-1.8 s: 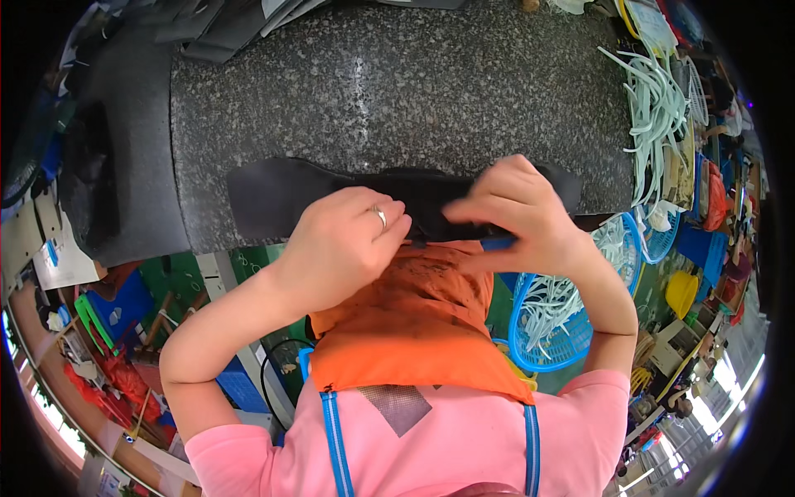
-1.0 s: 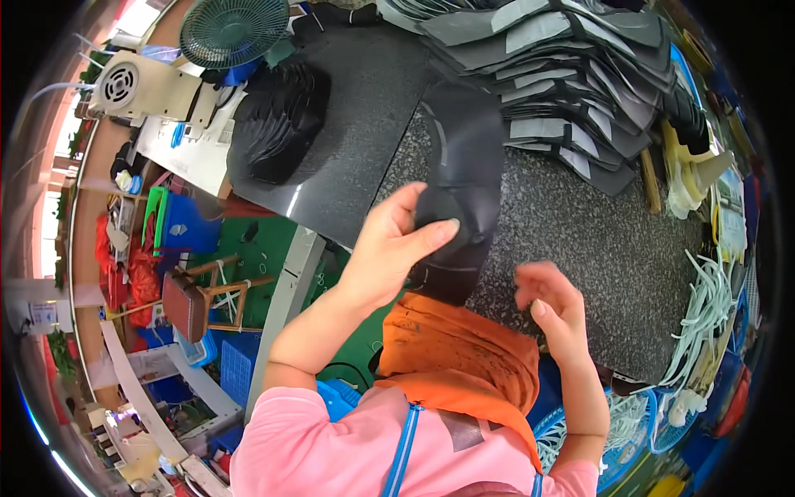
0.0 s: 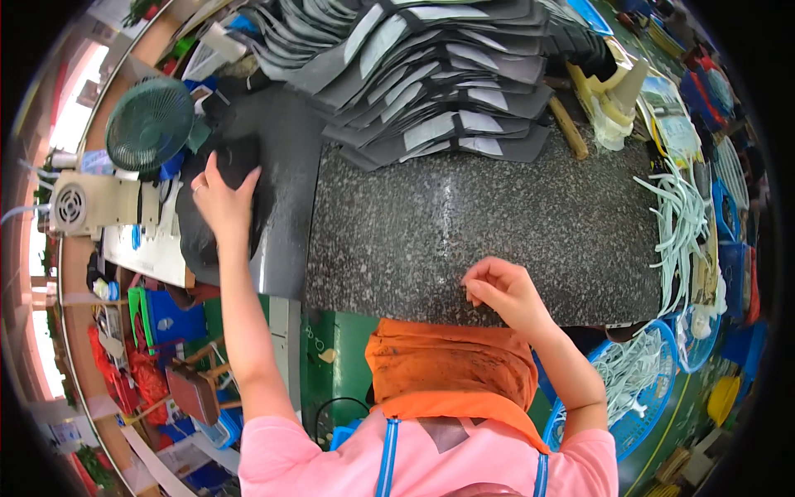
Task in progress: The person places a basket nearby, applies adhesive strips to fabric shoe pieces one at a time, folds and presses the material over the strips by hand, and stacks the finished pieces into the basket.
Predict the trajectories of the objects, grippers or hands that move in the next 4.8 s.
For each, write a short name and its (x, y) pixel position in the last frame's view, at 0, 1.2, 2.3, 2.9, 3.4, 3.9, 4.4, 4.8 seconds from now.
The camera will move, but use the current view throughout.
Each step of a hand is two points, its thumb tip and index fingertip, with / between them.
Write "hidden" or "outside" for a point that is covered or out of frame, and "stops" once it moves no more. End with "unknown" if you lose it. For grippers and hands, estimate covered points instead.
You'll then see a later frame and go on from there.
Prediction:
black folded shoe piece: (238, 186) (242, 213) hidden hidden hidden hidden hidden hidden
white adhesive strip: hidden hidden (260, 324) (275, 387) (279, 399) (241, 437) (231, 436) (293, 392)
dark blue perforated crate: (264, 434) (264, 434) (264, 434) (264, 434) (264, 434) (248, 446) (241, 468) (296, 447)
left hand: (250, 171)/(208, 153) (425, 321)/(419, 305) (372, 412)/(365, 416) (376, 407)/(375, 406) (362, 428)/(358, 428) (366, 417)/(367, 416) (379, 409)/(378, 409) (399, 437)/(394, 438)
right hand: (466, 284)/(461, 282) (661, 131)/(655, 127) (267, 333)/(272, 313) (271, 403)/(276, 397) (270, 412)/(271, 404) (236, 450)/(232, 439) (227, 448)/(227, 438) (297, 405)/(294, 394)

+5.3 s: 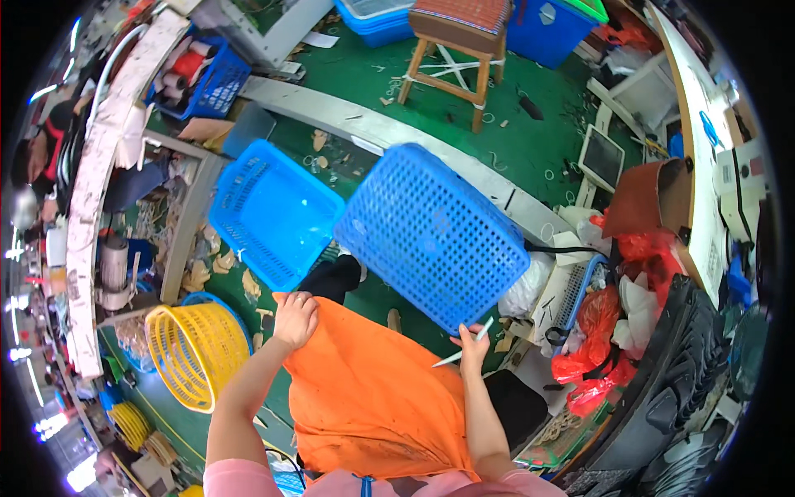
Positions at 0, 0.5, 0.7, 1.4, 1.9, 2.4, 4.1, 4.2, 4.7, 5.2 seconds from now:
white adhesive strip: (467, 348) (484, 315) (481, 316) (485, 318) (478, 333) (478, 358) (456, 412) (458, 415) (464, 433) hidden
dark blue perforated crate: (431, 236) (438, 268) (444, 268) (449, 269) (449, 260) (445, 256) hidden hidden hidden hidden
light blue rectangular basket: (276, 216) (276, 216) (276, 216) (276, 216) (273, 213) (299, 187) (496, 304) (504, 311) (513, 303) (513, 303)
left hand: (313, 312)/(314, 306) (331, 309)/(327, 296) (346, 302)/(340, 296) (340, 275)/(340, 281) (287, 259)/(294, 255) (242, 288)/(249, 276) (412, 334)/(399, 319) (411, 340)/(397, 325) (404, 422)/(400, 414) outside
right hand: (461, 324)/(468, 329) (476, 295)/(480, 296) (466, 300)/(470, 299) (472, 315)/(470, 324) (462, 315)/(467, 320) (461, 342)/(463, 349) (501, 371)/(506, 355) (507, 377)/(515, 363) (515, 415)/(526, 408) (501, 422)/(516, 417)

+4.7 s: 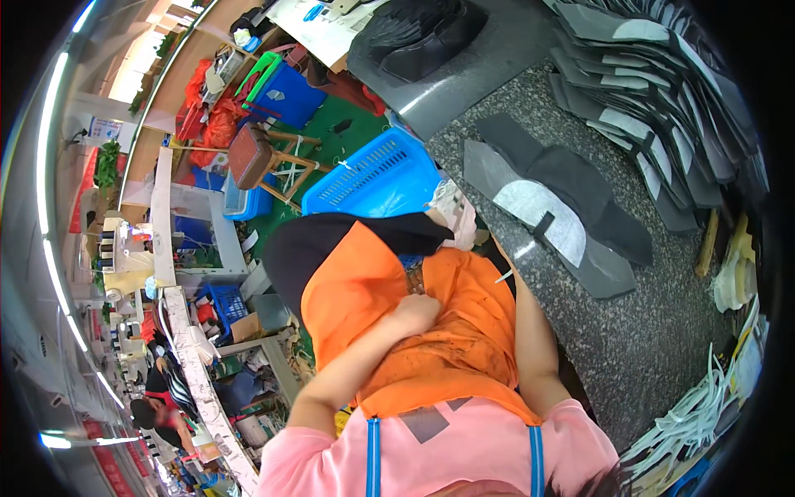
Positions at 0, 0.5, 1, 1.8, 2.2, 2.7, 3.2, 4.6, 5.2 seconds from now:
black folded shoe piece: (435, 55) (435, 55) (435, 55) (435, 55) (435, 55) (435, 55) (437, 81) hidden hidden
stack of black folded shoe pieces: (417, 31) (417, 31) (417, 31) (417, 31) (417, 31) (417, 31) (424, 40) (385, 194) (385, 194)
white adhesive strip: (506, 275) hidden hidden hidden hidden hidden (469, 78) hidden (580, 301)
light blue rectangular basket: (375, 189) (375, 189) (375, 189) (375, 189) (375, 189) (375, 189) (375, 189) (374, 226) (362, 199)
left hand: (428, 314)/(426, 314) (402, 254)/(396, 248) (445, 223)/(447, 197) (440, 254)/(440, 247) (453, 243)/(451, 234) (376, 14)/(372, 20) (420, 22)/(422, 21) (382, 292)/(385, 275) (516, 254)/(557, 242)
right hand: (500, 216)/(508, 204) (499, 233)/(508, 216) (543, 261)/(555, 254) (511, 345)/(510, 352) (524, 341)/(527, 348) (515, 319)/(512, 325) (442, 36)/(459, 38) (505, 288)/(518, 269) (576, 310)/(567, 315)

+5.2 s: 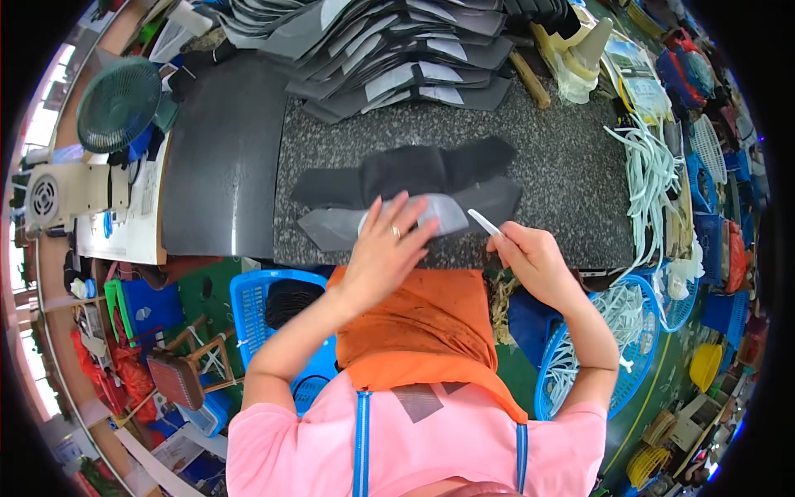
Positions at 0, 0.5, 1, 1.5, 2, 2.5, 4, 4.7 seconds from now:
black and grey shoe piece with white patch: (407, 196) (404, 207) (404, 207) (404, 207) (409, 206) (416, 210) (408, 221) (423, 220)
white adhesive strip: (491, 229) (396, 239) (392, 222) (400, 213) (420, 216) (409, 215) (463, 201) hidden
left hand: (415, 250)/(432, 212) (365, 246)/(367, 234) (340, 219)/(326, 194) (385, 265)/(390, 226) (425, 266)/(430, 226) (416, 261)/(424, 234) (407, 252)/(406, 217) (432, 239)/(443, 216)
right hand: (495, 237)/(493, 246) (408, 261)/(425, 257) (418, 234)/(436, 233) (436, 213)/(455, 217) (489, 220)/(496, 222) (490, 216)/(527, 201) (469, 257)/(452, 222) (491, 224)/(475, 202)

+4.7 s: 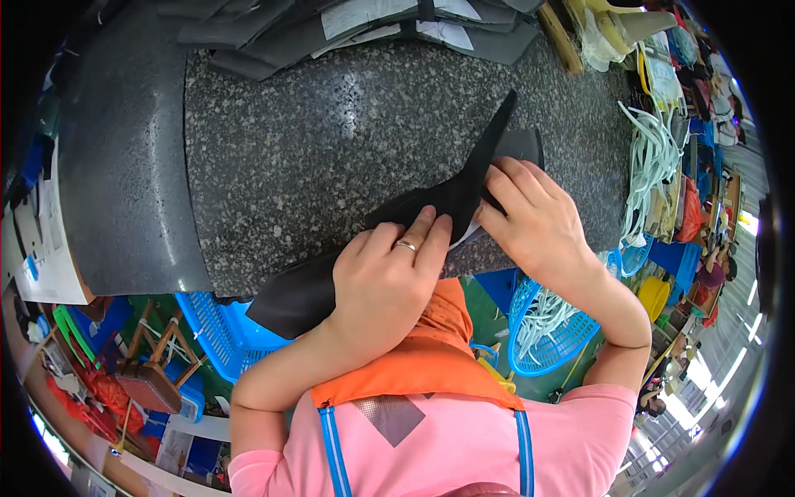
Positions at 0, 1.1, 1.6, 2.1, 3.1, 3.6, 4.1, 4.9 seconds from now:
left hand: (423, 249)/(439, 217) (446, 239)/(458, 212) (404, 257)/(407, 231) (394, 285)/(406, 241) (380, 274)/(400, 251) (441, 273)/(452, 236) (453, 170)/(446, 164) (455, 165)/(444, 167)
right hand: (495, 221)/(476, 192) (507, 189)/(515, 146) (464, 246)/(452, 195) (444, 249)/(435, 238) (444, 270)/(433, 260) (483, 258)/(478, 237) (496, 216)/(502, 199) (498, 195)/(501, 189)

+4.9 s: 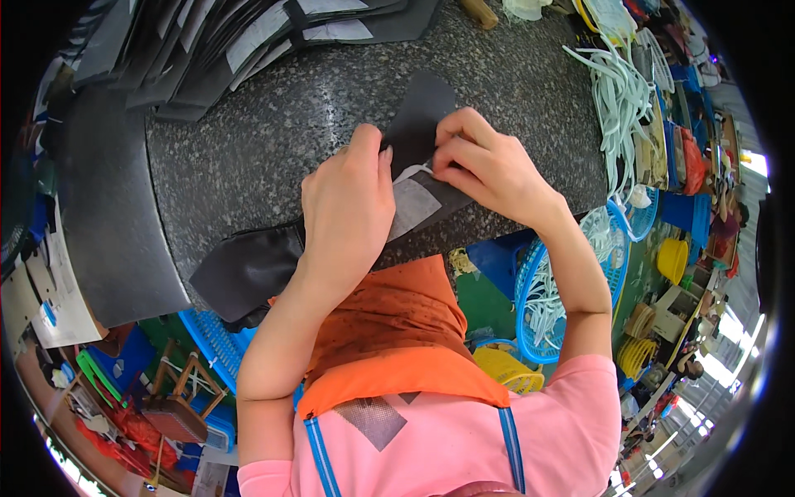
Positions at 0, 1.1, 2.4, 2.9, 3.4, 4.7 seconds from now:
black and grey shoe piece with white patch: (366, 214) (368, 215) (358, 212) (363, 212) (365, 210) (119, 236)
left hand: (384, 152)/(373, 156) (407, 224)/(417, 201) (396, 242)/(410, 214) (358, 262)/(361, 219) (348, 253)/(365, 229) (113, 190)/(73, 182)
right hand: (442, 172)/(444, 166) (439, 135)/(407, 100) (480, 209)/(463, 168) (391, 225)/(383, 217) (401, 250)/(394, 238) (579, 65)/(580, 61)

